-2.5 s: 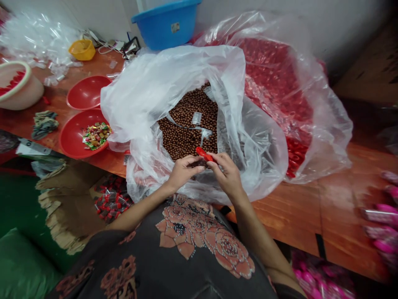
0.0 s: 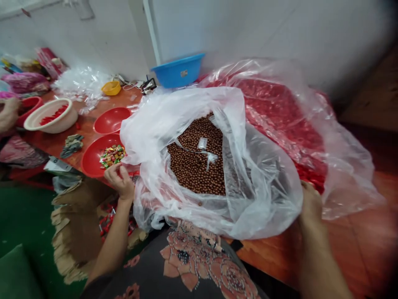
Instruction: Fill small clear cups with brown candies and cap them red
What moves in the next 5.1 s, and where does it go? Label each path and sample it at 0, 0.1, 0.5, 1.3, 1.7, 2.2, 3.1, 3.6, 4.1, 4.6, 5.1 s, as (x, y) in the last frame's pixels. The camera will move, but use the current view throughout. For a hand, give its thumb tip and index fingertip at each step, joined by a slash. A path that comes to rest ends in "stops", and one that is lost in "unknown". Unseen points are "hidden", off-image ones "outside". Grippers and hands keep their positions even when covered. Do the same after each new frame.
small clear candy cup: (203, 144) (203, 144) (200, 152) (194, 166) (199, 160) (199, 160) (198, 164) (202, 172) (208, 184) (208, 190) (204, 200)
red plastic cap: hidden hidden hidden (335, 192) (334, 205) (275, 200) (257, 198) (239, 192) (214, 177) (213, 184) (205, 190)
left hand: (127, 166)/(127, 162) (160, 154)/(166, 149) (199, 141)/(206, 142) (199, 166)/(196, 164) (201, 165)/(199, 159) (201, 163)/(198, 158) (200, 167)/(199, 163) (200, 177)/(201, 168) (207, 188)/(209, 178) (207, 194)/(209, 184) (203, 179)/(214, 184)

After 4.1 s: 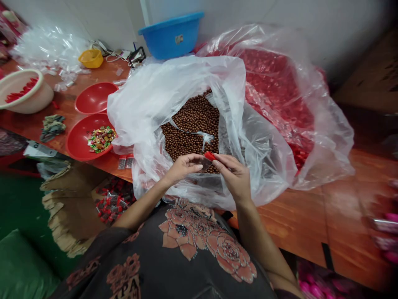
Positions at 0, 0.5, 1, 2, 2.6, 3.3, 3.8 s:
small clear candy cup: (204, 163) (205, 169) (200, 178) (200, 183) (121, 164) hidden hidden
red plastic cap: (210, 156) (209, 163) (201, 169) (201, 174) (122, 158) hidden hidden
large white plastic bag of brown candies: (199, 133) (199, 133) (199, 133) (199, 133) (199, 133) (199, 133) (194, 139)
left hand: (203, 167)/(205, 158) (203, 173)/(205, 163) (199, 159)/(210, 163) (201, 163)/(210, 170) (128, 157)/(127, 157) (111, 166)/(109, 161) (210, 102)/(206, 99)
right hand: (215, 162)/(213, 154) (217, 171)/(211, 163) (195, 183)/(200, 167) (193, 189)/(197, 167) (192, 185)/(190, 167) (197, 172)/(191, 160) (257, 131)/(263, 115)

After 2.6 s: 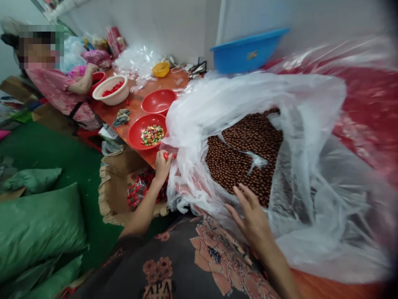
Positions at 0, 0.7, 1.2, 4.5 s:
large white plastic bag of brown candies: (258, 166) (258, 166) (244, 157) (258, 148)
left hand: (172, 155)/(170, 154) (158, 159)/(157, 154) (274, 121)/(268, 117) (236, 177)/(232, 173)
right hand: (229, 205)/(234, 186) (239, 193)/(236, 178) (346, 172)/(365, 153) unknown

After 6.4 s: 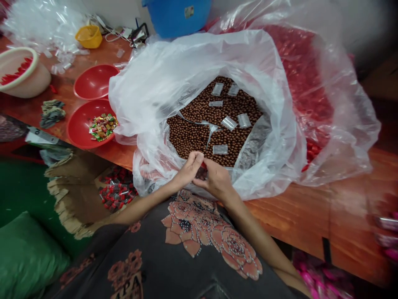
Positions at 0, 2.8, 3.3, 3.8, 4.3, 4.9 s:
small clear candy cup: (201, 173) hidden hidden (129, 160) stops
small clear candy cup: (220, 149) (186, 150) (195, 140) (199, 136) (196, 140) (211, 153)
red plastic cap: hidden hidden hidden (300, 174) (345, 174) (228, 148)
left hand: (201, 153)/(202, 158) (192, 152)/(189, 148) (202, 140)/(195, 138) (201, 141)/(198, 134) (199, 144)/(195, 138) (212, 159)/(212, 148)

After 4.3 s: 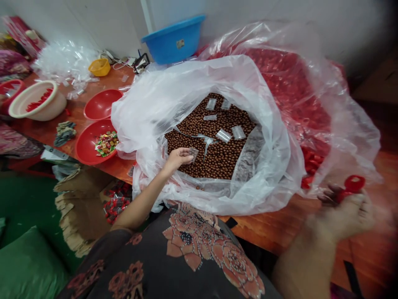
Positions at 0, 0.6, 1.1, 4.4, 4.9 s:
small clear candy cup: (192, 154) (205, 167) (209, 171) (203, 183) (197, 176)
red plastic cap: (350, 187) (221, 163) (216, 165) (208, 176) (200, 166)
left hand: (195, 157)/(192, 152) (206, 173)/(207, 162) (208, 176)/(210, 164) (192, 164)/(204, 160) (186, 154)/(203, 153)
right hand: (352, 193)/(338, 184) (225, 171)/(221, 157) (224, 171)/(219, 160) (203, 183)/(209, 163) (198, 178)/(206, 153)

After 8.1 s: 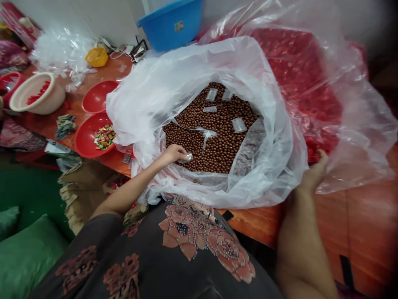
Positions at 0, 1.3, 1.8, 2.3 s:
small clear candy cup: (186, 157) (196, 154) (196, 153) (189, 148)
left hand: (190, 159)/(187, 156) (195, 158)/(197, 152) (197, 156)/(195, 158) (191, 153)/(192, 150)

